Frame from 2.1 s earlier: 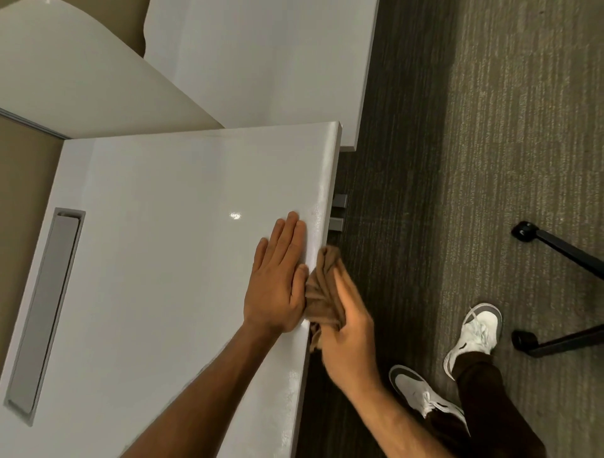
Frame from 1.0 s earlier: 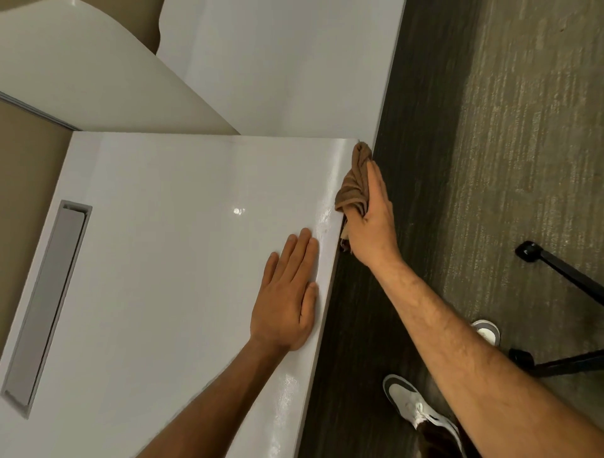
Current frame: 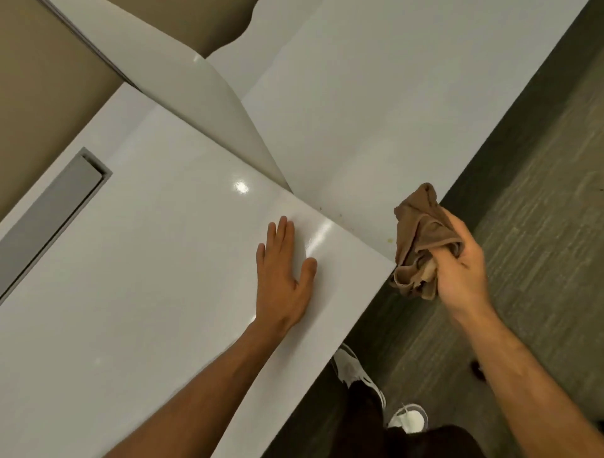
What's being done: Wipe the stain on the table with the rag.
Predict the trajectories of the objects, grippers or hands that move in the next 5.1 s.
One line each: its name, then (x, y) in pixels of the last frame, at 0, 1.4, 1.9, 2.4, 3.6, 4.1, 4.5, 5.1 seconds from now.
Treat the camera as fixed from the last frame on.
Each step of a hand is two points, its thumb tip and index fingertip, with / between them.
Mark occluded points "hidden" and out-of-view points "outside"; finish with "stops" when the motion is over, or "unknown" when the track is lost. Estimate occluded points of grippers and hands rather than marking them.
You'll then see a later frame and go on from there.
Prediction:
brown rag: (421, 238) (342, 226) (320, 204) (384, 244) (391, 222) (311, 202) (376, 243) (340, 267)
left hand: (309, 255)/(286, 222) (316, 233)/(286, 206) (313, 237)/(285, 207) (317, 236)/(286, 207) (323, 242)/(298, 212) (309, 237)/(282, 208) (309, 238)/(284, 208) (270, 293)/(244, 264)
right hand: (422, 232)/(427, 204) (359, 236)/(328, 216) (332, 221)/(311, 190) (394, 250)/(364, 227) (398, 232)/(374, 195) (320, 217)/(302, 188) (377, 259)/(362, 221) (334, 288)/(317, 236)

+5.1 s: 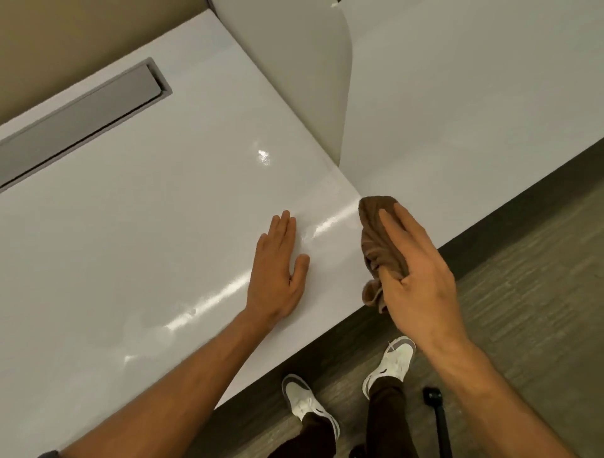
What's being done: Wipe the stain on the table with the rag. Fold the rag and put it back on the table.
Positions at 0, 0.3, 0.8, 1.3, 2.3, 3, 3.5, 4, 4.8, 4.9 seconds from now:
brown rag: (380, 247) (333, 230) (294, 152) (203, 182) (189, 308) (236, 374) outside outside outside outside
left hand: (297, 252)/(281, 218) (224, 267)/(206, 231) (226, 266)/(208, 231) (215, 258)/(186, 227) (118, 375)/(105, 338) (125, 421)/(115, 375) (29, 443)/(99, 379) outside/(107, 373) unknown
right hand: (366, 265)/(371, 213) (320, 251)/(340, 213) (276, 167)/(298, 134) (209, 208)/(194, 178) (176, 343)/(180, 301) (266, 388)/(238, 366) (94, 451)/(69, 431) outside (29, 252)/(90, 238) outside/(29, 193)

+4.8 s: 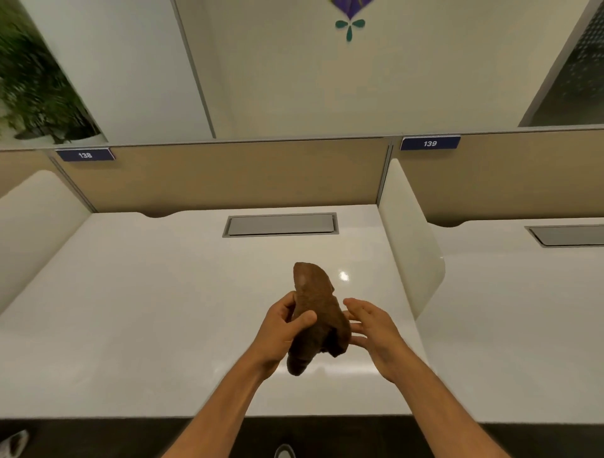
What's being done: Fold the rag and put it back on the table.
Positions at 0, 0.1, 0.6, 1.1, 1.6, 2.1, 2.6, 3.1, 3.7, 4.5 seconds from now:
brown rag: (317, 316) (320, 312) (305, 290) (315, 271) (288, 262) (292, 262) (302, 256) (305, 282) (351, 276) (372, 250)
left hand: (317, 306)/(319, 292) (320, 304)/(322, 293) (292, 281)/(295, 292) (311, 267)/(315, 260) (289, 239)/(297, 240) (267, 247)/(278, 242) (266, 233)/(267, 233) (304, 263)/(297, 262) (345, 279)/(335, 258) (372, 268)/(371, 258)
right hand: (345, 297)/(342, 298) (339, 289)/(338, 280) (314, 259)/(312, 256) (315, 233)/(311, 231) (329, 255)/(331, 248) (329, 260)/(316, 246) (349, 251)/(335, 244) (317, 268)/(316, 255) (359, 264)/(358, 250) (381, 258)/(380, 244)

